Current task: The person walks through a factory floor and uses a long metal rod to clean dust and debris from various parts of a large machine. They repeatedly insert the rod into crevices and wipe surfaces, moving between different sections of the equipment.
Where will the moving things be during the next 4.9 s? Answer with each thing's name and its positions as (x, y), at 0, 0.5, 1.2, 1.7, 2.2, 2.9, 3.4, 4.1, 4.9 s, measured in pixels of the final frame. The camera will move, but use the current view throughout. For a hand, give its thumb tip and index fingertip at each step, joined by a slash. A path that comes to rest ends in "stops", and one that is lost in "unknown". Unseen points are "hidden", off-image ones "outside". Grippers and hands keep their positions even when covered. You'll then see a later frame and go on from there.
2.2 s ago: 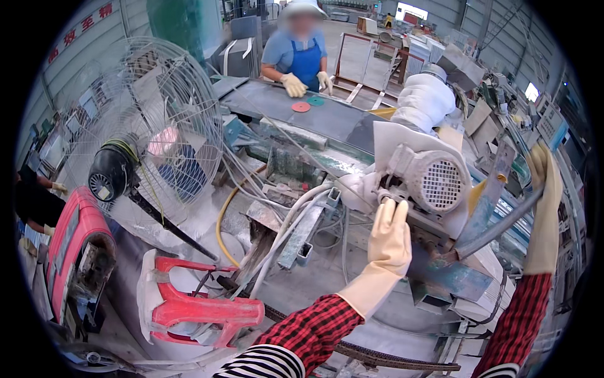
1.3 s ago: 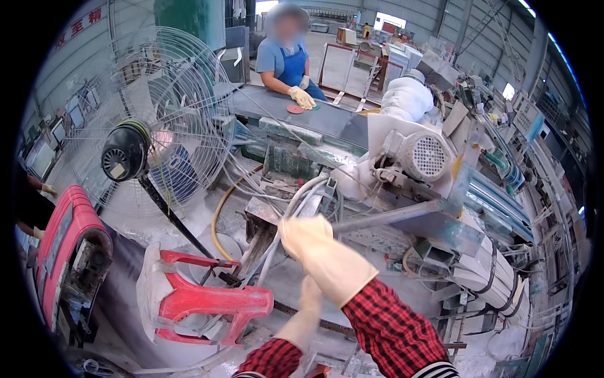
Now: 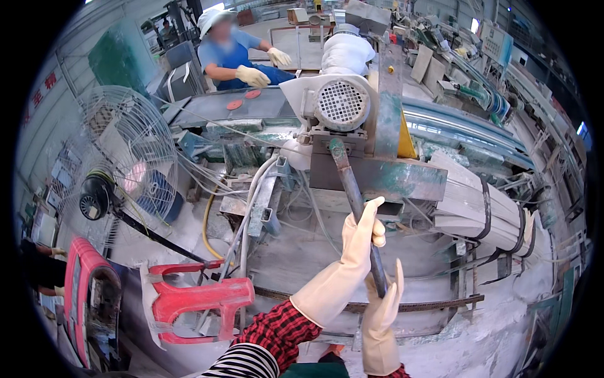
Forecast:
long gray metal pipe: (364, 227) (353, 219) (385, 80) (288, 197) (311, 221) (373, 216) (424, 163) (299, 208) (348, 231)
short rusty green crank handle: (338, 153) (325, 155) (364, 169) (354, 160) (329, 149) (324, 153) (346, 170) (363, 161) (328, 154)
left hand: (373, 203)/(382, 202) (289, 147)/(279, 132) (316, 151)/(304, 134) (284, 230)/(282, 219) (326, 214)/(334, 204) (382, 203)/(382, 190) (399, 222)/(408, 201) (395, 224)/(403, 204) (363, 218)/(368, 211)
right hand: (395, 282)/(396, 263) (407, 271)/(395, 257) (359, 7)/(364, 21) (222, 243)/(224, 240) (277, 279)/(269, 287) (430, 265)/(428, 247) (481, 128)/(474, 125) (251, 250)/(248, 247) (374, 302)/(377, 287)

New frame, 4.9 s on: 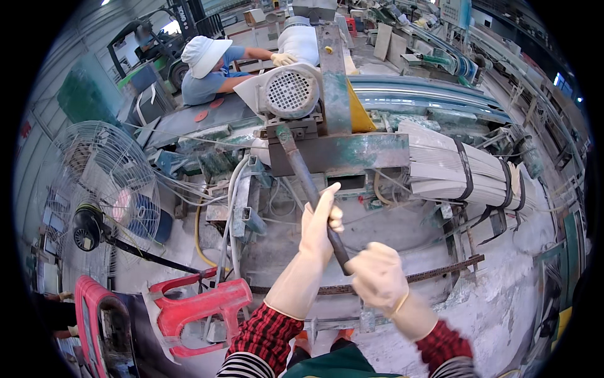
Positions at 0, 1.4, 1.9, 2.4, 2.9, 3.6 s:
long gray metal pipe: (319, 210) hidden (273, 207) (315, 201) (347, 188) (364, 72)
short rusty green crank handle: (285, 138) hidden (296, 133) (287, 136) (282, 140) (341, 139)
left hand: (331, 194)/(337, 186) (394, 189)/(397, 178) (318, 272)/(319, 259) (325, 208)/(325, 195) (360, 179)/(357, 168) (377, 191)/(387, 171)
right hand: (360, 278)/(358, 261) (190, 117)/(201, 113) (251, 273)/(253, 272) (337, 275)/(333, 268) (407, 216)/(402, 203) outside/(352, 2)

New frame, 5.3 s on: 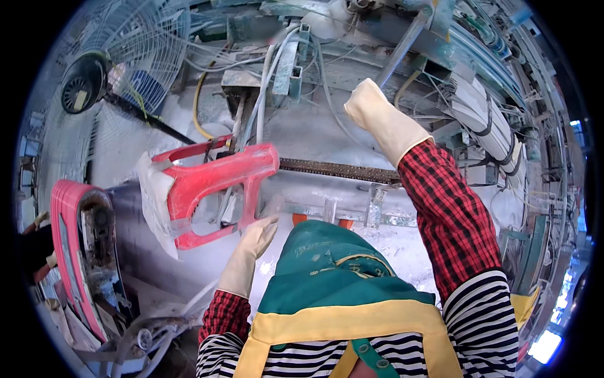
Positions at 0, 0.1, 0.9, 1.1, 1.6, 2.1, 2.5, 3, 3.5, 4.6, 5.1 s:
long gray metal pipe: (393, 63) (395, 62) (397, 63) (395, 65) (382, 43) (308, 45) (312, 43) (327, 50) (365, 73) (318, 46) (299, 39)
short rusty green crank handle: (423, 16) (426, 15) (426, 20) (423, 17) (403, 13) outside outside outside hidden outside outside
left hand: (274, 228)/(276, 218) (275, 227)/(277, 218) (281, 221)/(284, 215) (284, 198)/(287, 191) (402, 50)/(389, 20) (327, 30)/(317, 7) (334, 32)/(324, 9) (352, 36)/(346, 19) (398, 56)/(391, 45) (346, 32)/(338, 17) (325, 27)/(316, 13)
right hand: (359, 112)/(363, 114) (359, 112)/(362, 115) (361, 118)/(366, 122) (354, 119)/(359, 124) (344, 126)/(337, 110) (443, 292)/(446, 287) (407, 318)/(406, 315) (434, 271)/(431, 266) (376, 301)/(374, 296) (427, 298)/(423, 295) (433, 287)/(430, 283)

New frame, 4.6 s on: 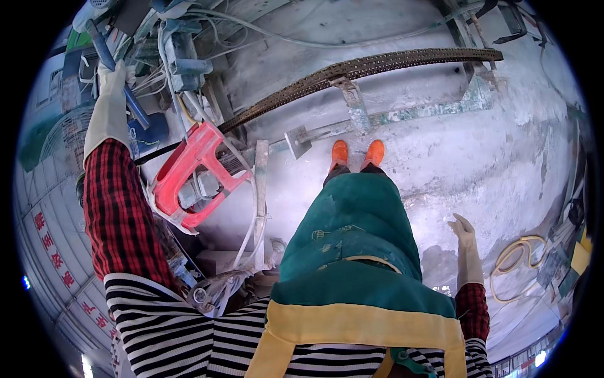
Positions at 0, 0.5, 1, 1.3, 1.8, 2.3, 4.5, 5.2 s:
long gray metal pipe: (123, 90) (121, 89) (126, 85) (136, 82) (135, 82) (125, 98) (133, 86) (126, 68)
short rusty green crank handle: (92, 29) (94, 36) (99, 32) (108, 27) (110, 37) (94, 56) (108, 51) (104, 32)
left hand: (123, 60)/(114, 59) (123, 64)/(113, 64) (129, 61)/(118, 61) (136, 58)/(124, 56) (132, 61)/(123, 59) (126, 77)/(117, 77) (137, 76)/(125, 77) (133, 63)/(120, 65)
right hand: (456, 221)/(454, 214) (459, 206)/(457, 198) (456, 223)/(454, 215) (467, 237)/(465, 230) (461, 248)/(460, 243) (504, 163)/(502, 156) (483, 146)/(477, 142) outside

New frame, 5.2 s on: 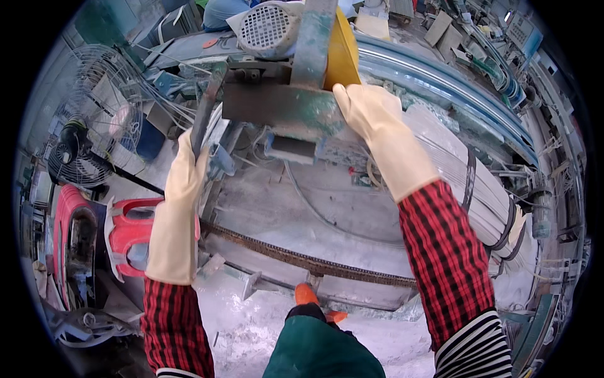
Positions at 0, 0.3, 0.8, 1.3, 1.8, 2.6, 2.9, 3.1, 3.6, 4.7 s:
long gray metal pipe: (197, 142) (203, 163) (203, 172) (205, 180) (205, 179) (207, 182) (210, 181) (209, 181) (201, 186) (236, 21)
short rusty green crank handle: (217, 77) (220, 104) (229, 110) (225, 130) (224, 131) (226, 135) (229, 133) (230, 130) (234, 130) (218, 88)
left hand: (206, 149)/(195, 130) (208, 170)/(197, 149) (211, 170)/(202, 147) (210, 181)/(206, 164) (212, 176)/(209, 162) (218, 179)/(212, 169) (218, 177)/(212, 168) (218, 177)/(212, 168) (216, 182)/(212, 165) (249, 16)/(249, 13)
right hand: (344, 94)/(354, 103) (333, 102)/(352, 116) (339, 104)/(346, 107) (328, 106)/(347, 114) (326, 108)/(340, 116) (325, 120)/(337, 126) (331, 122)/(337, 124) (326, 120)/(336, 124) (329, 115)/(340, 121) (328, 116)/(339, 120)

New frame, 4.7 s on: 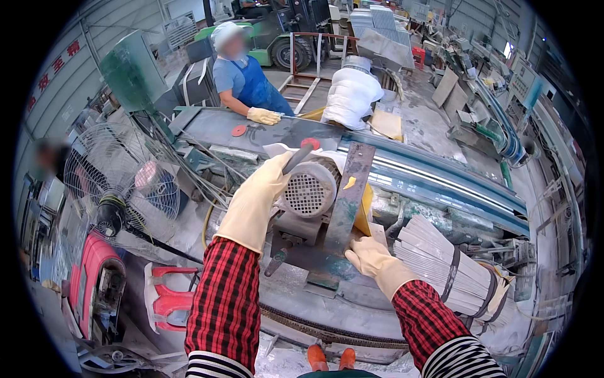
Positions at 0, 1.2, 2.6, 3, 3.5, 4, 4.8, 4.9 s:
long gray metal pipe: (283, 170) (254, 316) (229, 372) (224, 377) (248, 359) (258, 338) (274, 343) (276, 339)
left hand: (294, 169)/(293, 159) (262, 305)/(261, 308) (235, 363)/(228, 358) (233, 370)/(229, 366) (258, 354)/(254, 348) (268, 334)/(266, 328) (285, 338)/(283, 331) (287, 334)/(284, 326)
right hand: (349, 255)/(356, 253) (355, 253)/(356, 253) (344, 252)/(352, 253) (343, 247)/(350, 252) (347, 248)/(353, 247) (356, 244)/(357, 240) (356, 250)/(352, 238) (355, 250)/(359, 243)

